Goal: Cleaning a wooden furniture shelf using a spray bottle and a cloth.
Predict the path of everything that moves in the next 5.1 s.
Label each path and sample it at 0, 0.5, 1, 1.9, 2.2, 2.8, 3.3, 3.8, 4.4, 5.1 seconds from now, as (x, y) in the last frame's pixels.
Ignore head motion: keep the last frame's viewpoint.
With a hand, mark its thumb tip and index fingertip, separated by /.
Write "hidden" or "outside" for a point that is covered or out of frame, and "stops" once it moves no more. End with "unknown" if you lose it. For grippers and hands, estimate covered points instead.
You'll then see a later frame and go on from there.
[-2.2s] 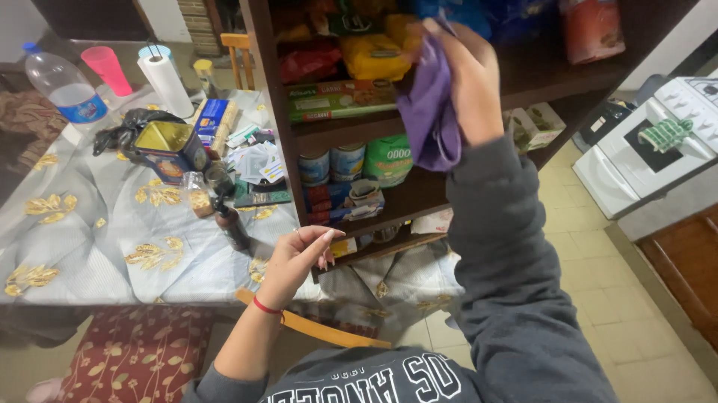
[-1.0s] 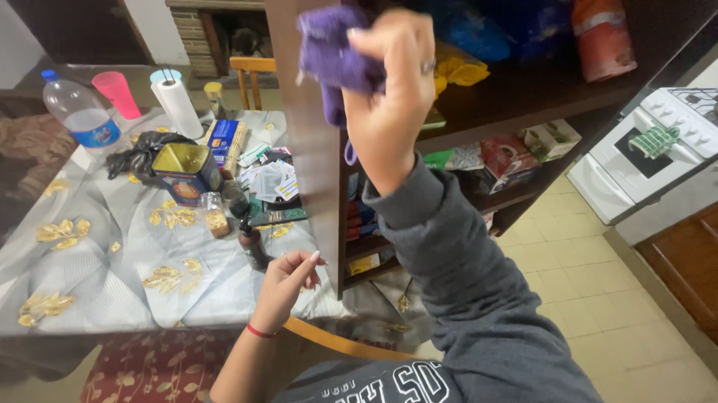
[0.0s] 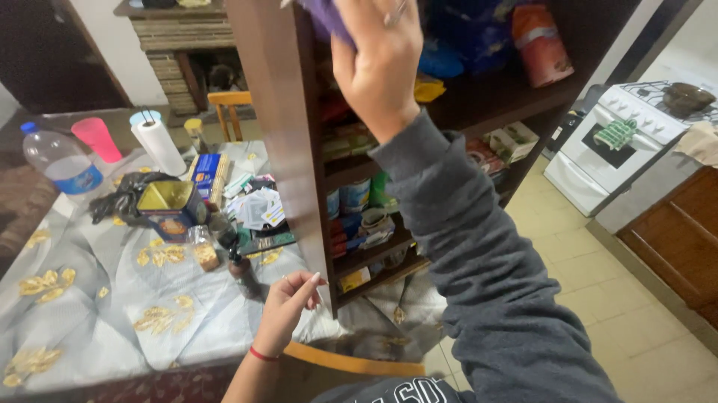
purple cloth: (381, 80) outside outside outside outside outside (491, 74) (435, 91) (479, 62) (433, 90)
left hand: (315, 279)/(323, 287) (325, 269)/(333, 277) (355, 246)/(360, 253) (429, 152)/(428, 116) (426, 137)/(419, 102) (413, 141)/(412, 102) (420, 138)/(421, 102) (419, 137)/(421, 101) (406, 134)/(405, 97) (381, 133)/(366, 103)

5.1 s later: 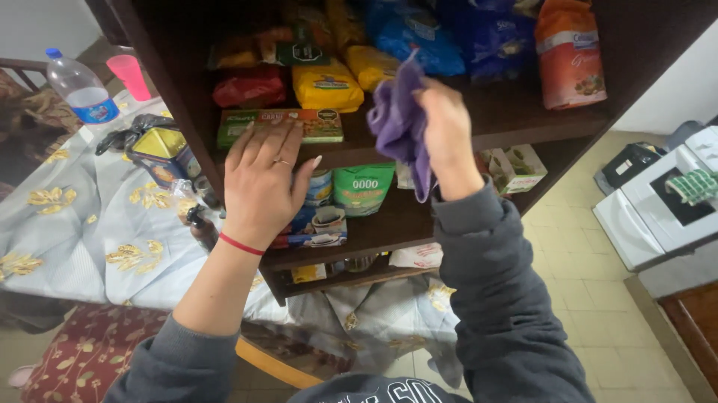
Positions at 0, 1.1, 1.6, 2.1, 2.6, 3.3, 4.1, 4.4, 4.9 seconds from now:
purple cloth: (401, 121) (370, 201) (389, 171) (288, 228) (321, 214) (490, 161) (572, 166) (596, 176) (442, 224)
left hand: (312, 159)/(296, 123) (321, 223)/(305, 181) (291, 229)/(272, 192) (262, 240)/(245, 206) (299, 238)/(292, 203) (364, 212)/(369, 175) (390, 194)/(396, 164) (388, 191)/(401, 162) (375, 243)/(384, 209)
right hand: (423, 89)/(400, 88) (375, 205)/(373, 196) (384, 178)/(399, 160) (287, 244)/(293, 218) (323, 208)/(318, 187) (493, 184)/(502, 147) (581, 174)/(587, 143) (612, 169)/(616, 149) (453, 236)/(448, 216)

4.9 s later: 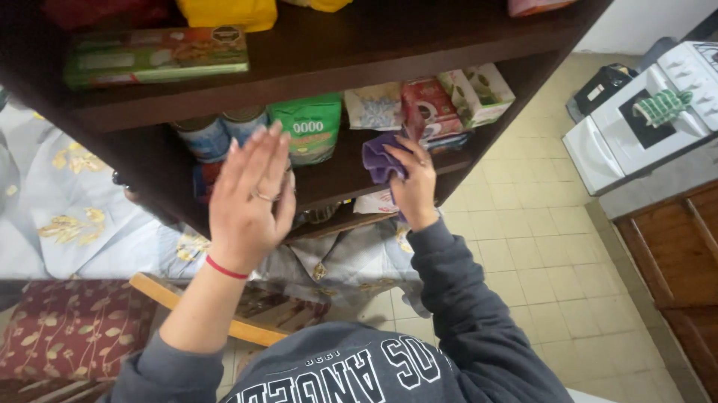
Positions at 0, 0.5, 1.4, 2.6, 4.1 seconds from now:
purple cloth: (383, 158) (338, 182) (293, 240) (261, 246) (326, 241)
white bag of oats: (372, 107) (372, 107) (372, 107) (381, 118) (314, 187)
left hand: (286, 178)/(286, 136) (288, 236)/(282, 203) (277, 239)/(274, 224) (245, 246)/(245, 233) (313, 230)/(315, 210)
right hand: (396, 170)/(388, 147) (348, 189)/(342, 171) (321, 197)/(308, 174) (393, 127)/(408, 108) (325, 164)/(329, 137)

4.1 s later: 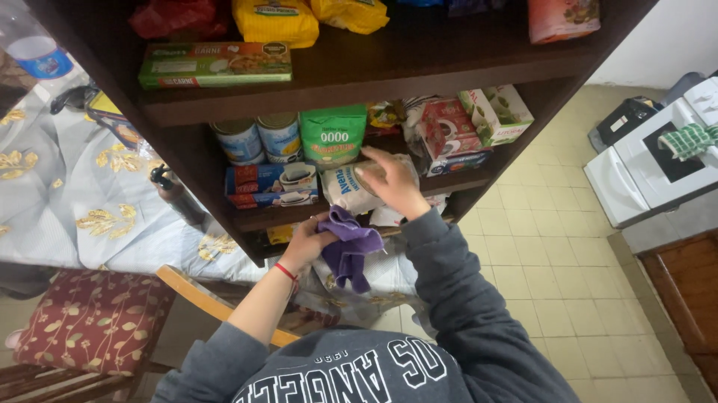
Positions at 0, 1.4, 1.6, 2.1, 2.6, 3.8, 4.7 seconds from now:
purple cloth: (350, 246) (369, 237) (374, 211) (374, 213) (358, 239) (337, 265) (293, 248)
green food bag: (333, 135) (379, 116) (391, 113) (411, 119) (416, 126) (356, 168) (350, 118)
white bag of oats: (366, 186) (389, 146) stops
left hand: (339, 234)/(342, 215) (358, 228)/(374, 189) (355, 212)/(379, 179) (364, 208)/(380, 168) (348, 221)/(358, 172) (326, 225)/(322, 177) (283, 220)/(301, 190)
right hand: (360, 170)/(365, 145) (385, 117)/(404, 94) (402, 111)/(420, 94) (442, 115)/(439, 105) (456, 120)/(445, 108) (363, 196)/(368, 159) (358, 75)/(373, 58)

